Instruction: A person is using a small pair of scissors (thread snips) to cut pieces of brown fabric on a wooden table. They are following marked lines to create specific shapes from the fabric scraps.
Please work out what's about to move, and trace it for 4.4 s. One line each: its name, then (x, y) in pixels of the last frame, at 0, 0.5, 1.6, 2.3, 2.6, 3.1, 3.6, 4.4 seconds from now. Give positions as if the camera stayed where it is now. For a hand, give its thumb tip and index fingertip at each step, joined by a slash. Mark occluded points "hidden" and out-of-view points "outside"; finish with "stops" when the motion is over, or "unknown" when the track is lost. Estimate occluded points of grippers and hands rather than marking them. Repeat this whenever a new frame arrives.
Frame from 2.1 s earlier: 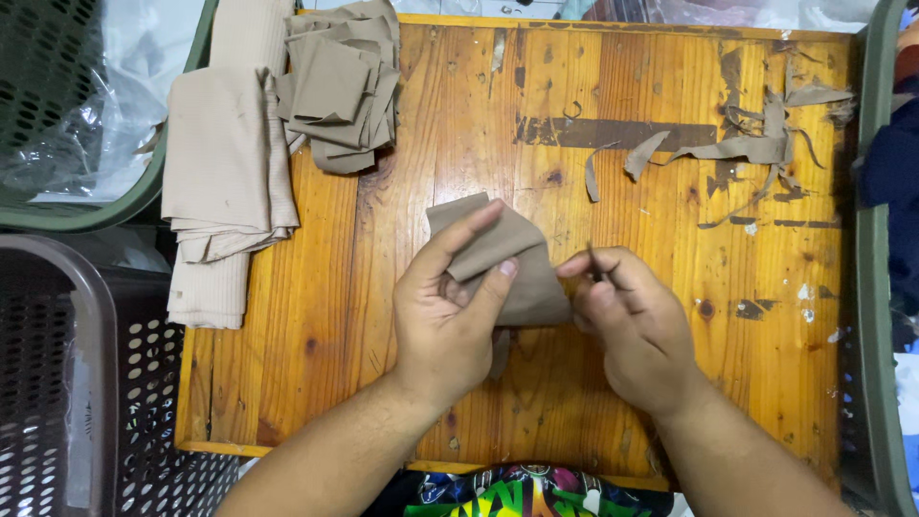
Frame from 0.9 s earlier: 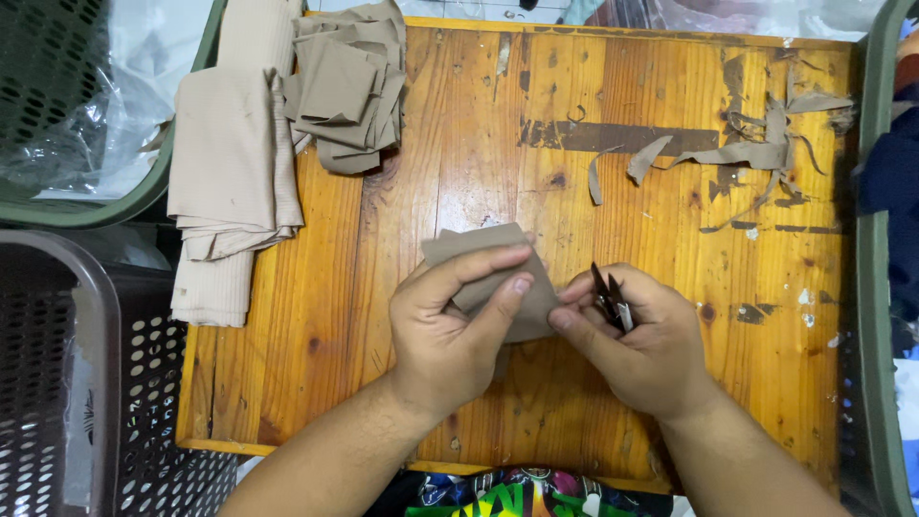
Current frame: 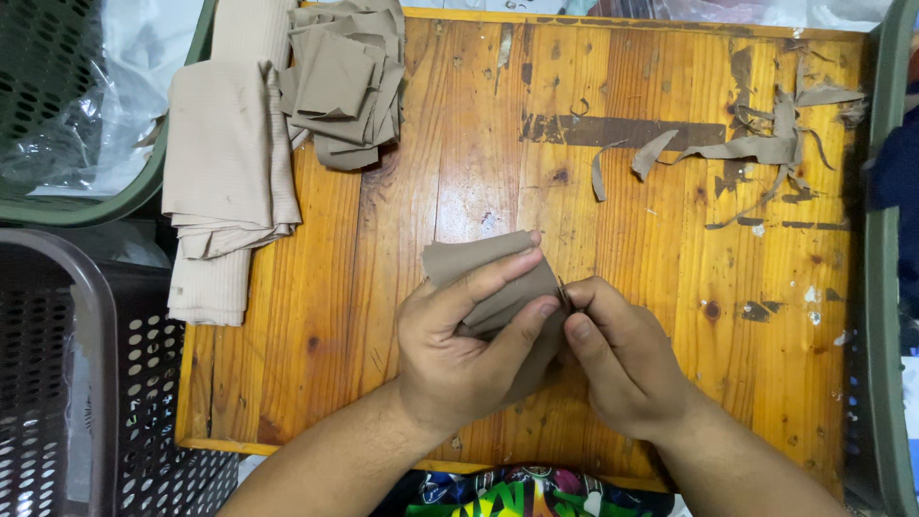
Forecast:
brown fabric piece: (497, 294) (500, 296) (502, 300) (501, 302) (503, 303) (510, 308) (510, 312) (517, 313)
left hand: (549, 304)/(536, 259) (547, 303)/(534, 259) (539, 301)/(527, 260) (550, 310)/(531, 268) (549, 310)/(528, 268) (555, 321)/(541, 280) (554, 321)/(542, 284) (556, 325)/(548, 289)
right hand: (576, 319)/(561, 328) (570, 323)/(559, 329) (572, 325)/(562, 323) (575, 322)/(564, 332) (580, 323)/(568, 330) (580, 325)/(571, 335) (582, 328)/(566, 325) (589, 328)/(577, 338)

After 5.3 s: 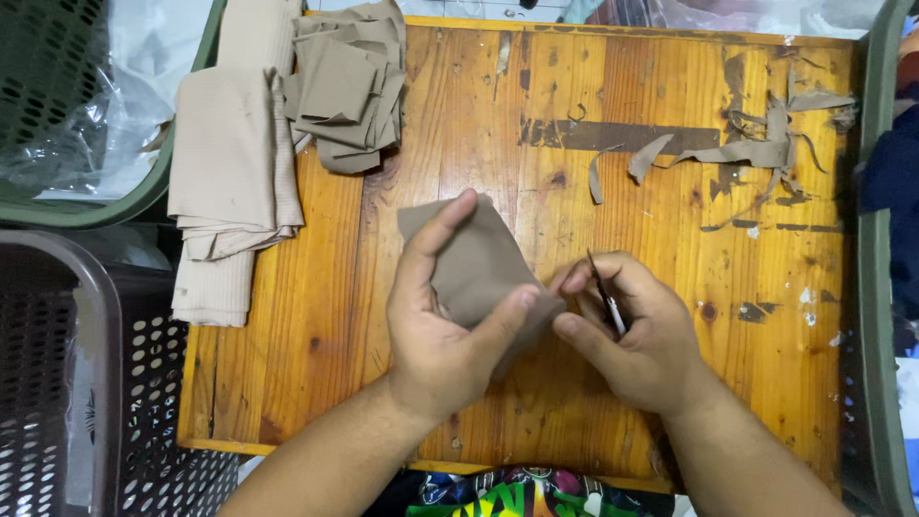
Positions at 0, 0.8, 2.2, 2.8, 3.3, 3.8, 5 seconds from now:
brown fabric piece: (481, 270) (493, 256) (581, 284) (525, 263) (487, 250) (465, 219) (472, 221)
black thread snips: (606, 297) (594, 289) (675, 274) (648, 273) (598, 273) hidden (650, 337)
left hand: (525, 290)/(466, 203) (500, 257)/(440, 164) (564, 406)/(557, 369) (535, 288)/(564, 279) (532, 277)/(511, 233) (538, 286)/(501, 224) (548, 300)/(519, 252)
right hand: (558, 317)/(571, 291) (548, 319)/(561, 285) (627, 275)/(634, 270) (606, 299)/(597, 236) (600, 291)/(580, 268) (664, 351)/(703, 340) (650, 340)/(638, 328)

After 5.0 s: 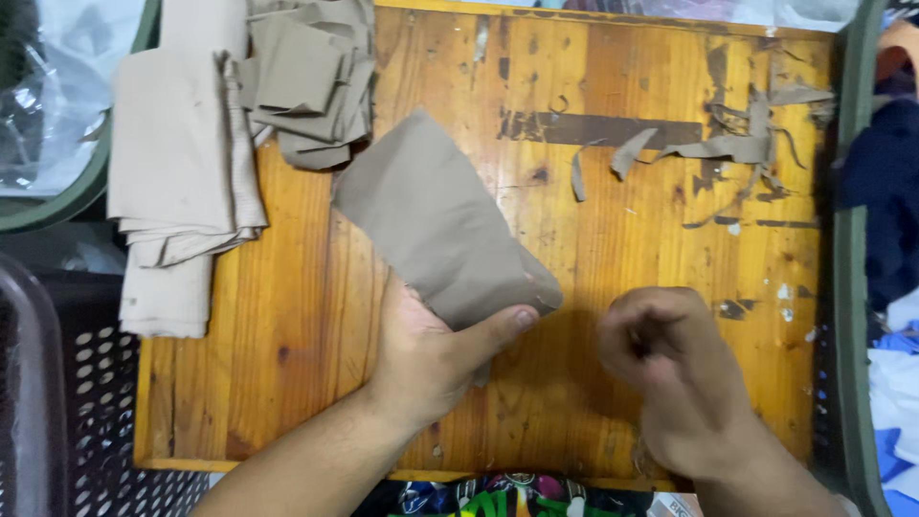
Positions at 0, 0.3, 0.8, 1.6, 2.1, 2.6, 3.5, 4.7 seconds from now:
brown fabric piece: (442, 223) (439, 229) (450, 228) (443, 243) (446, 240) (447, 238) (446, 246) (440, 243)
black thread snips: (636, 342) (579, 321) (586, 303) (549, 310) (551, 317) (549, 320) (550, 329) (544, 320)
left hand: (527, 307)/(495, 254) (526, 308)/(522, 279) (520, 304)/(469, 241) (503, 304)/(446, 226) (513, 309)/(453, 236) (516, 312)/(456, 236) (515, 306)/(455, 235) (511, 306)/(439, 230)
right hand: (636, 346)/(623, 332) (579, 341)/(571, 302) (605, 308)/(568, 295) (555, 334)/(542, 308) (555, 340)/(537, 313) (558, 347)/(538, 323) (566, 337)/(530, 344) (558, 337)/(532, 338)

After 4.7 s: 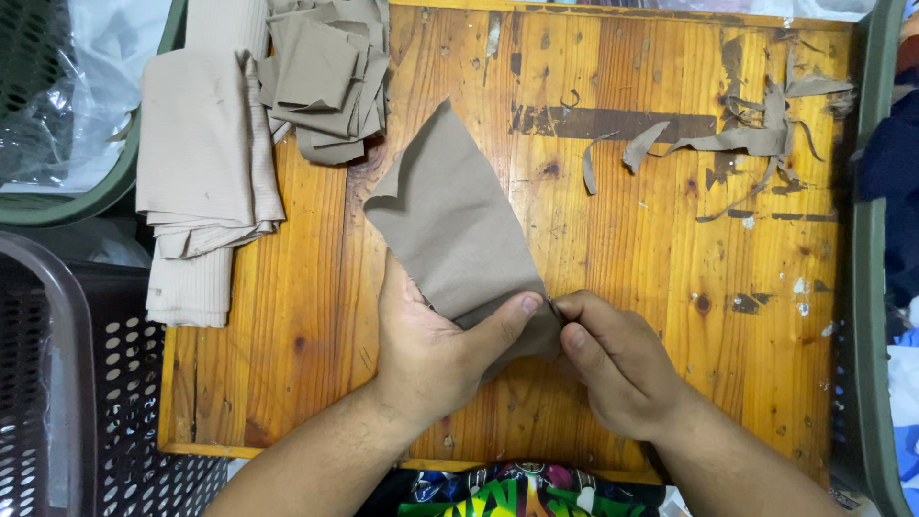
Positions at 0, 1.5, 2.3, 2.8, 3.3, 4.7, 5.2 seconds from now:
brown fabric piece: (459, 234) (476, 238) (486, 249) (472, 246) (460, 242) (480, 249) (472, 244)
left hand: (527, 295)/(459, 222) (540, 303)/(452, 206) (544, 310)/(487, 251) (519, 293)/(405, 184) (516, 285)/(391, 181) (534, 299)/(414, 189) (524, 294)/(406, 189)
right hand: (571, 330)/(545, 331) (573, 326)/(546, 319) (579, 329)/(557, 335) (577, 326)/(561, 320) (570, 323)/(550, 337) (568, 325)/(551, 333) (575, 327)/(553, 346)

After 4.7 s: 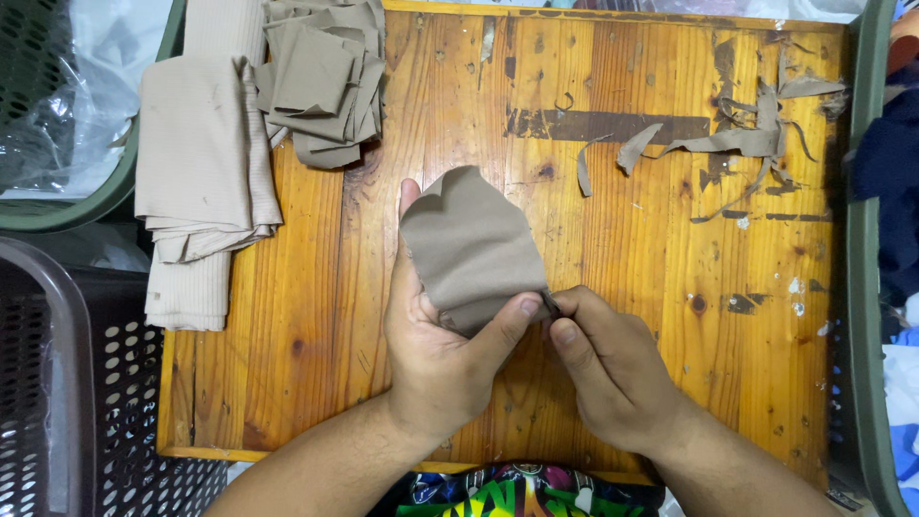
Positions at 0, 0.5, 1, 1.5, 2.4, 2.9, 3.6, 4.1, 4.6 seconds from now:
brown fabric piece: (474, 251) (466, 246) (467, 247) (473, 251) (475, 259) (484, 260) (473, 256) (514, 283) (490, 262)
black thread snips: (550, 306) (550, 307) (552, 311) (554, 305) (554, 312) (560, 309) (615, 340) (615, 318) (620, 320)
left hand: (527, 300)/(409, 193) (516, 295)/(401, 192) (517, 299)/(397, 206) (524, 304)/(390, 210) (521, 307)/(391, 207) (531, 309)/(402, 208) (520, 303)/(384, 209) (533, 306)/(528, 263) (546, 316)/(520, 257)
right hand: (563, 326)/(546, 334) (569, 328)/(548, 347) (567, 325)/(546, 346) (569, 322)/(551, 348) (569, 330)/(544, 340) (575, 329)/(554, 338) (590, 334)/(573, 326) (564, 327)/(573, 328) (571, 326)/(574, 326)

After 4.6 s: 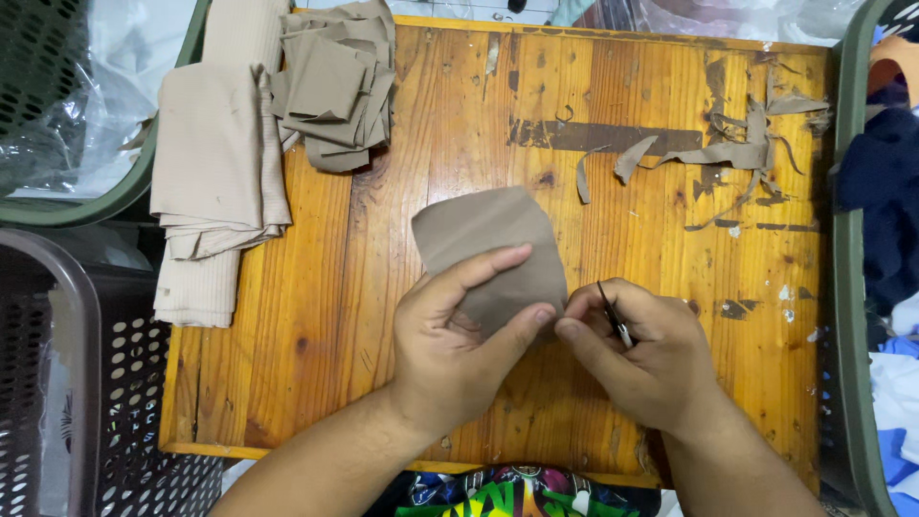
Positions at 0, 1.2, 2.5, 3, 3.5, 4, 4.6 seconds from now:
black thread snips: (616, 317) (558, 307) (555, 307) (560, 310) (563, 321) (602, 313) (557, 315)
left hand: (546, 310)/(522, 253) (535, 300)/(518, 255) (538, 306)/(517, 260) (547, 313)/(533, 268) (540, 308)/(517, 256) (512, 296)/(510, 239) (522, 294)/(488, 238)
right hand: (569, 324)/(572, 324) (573, 319)/(555, 353) (572, 324)/(560, 353) (575, 323)/(563, 351) (588, 327)/(564, 344) (556, 318)/(568, 326) (580, 331)/(550, 339)

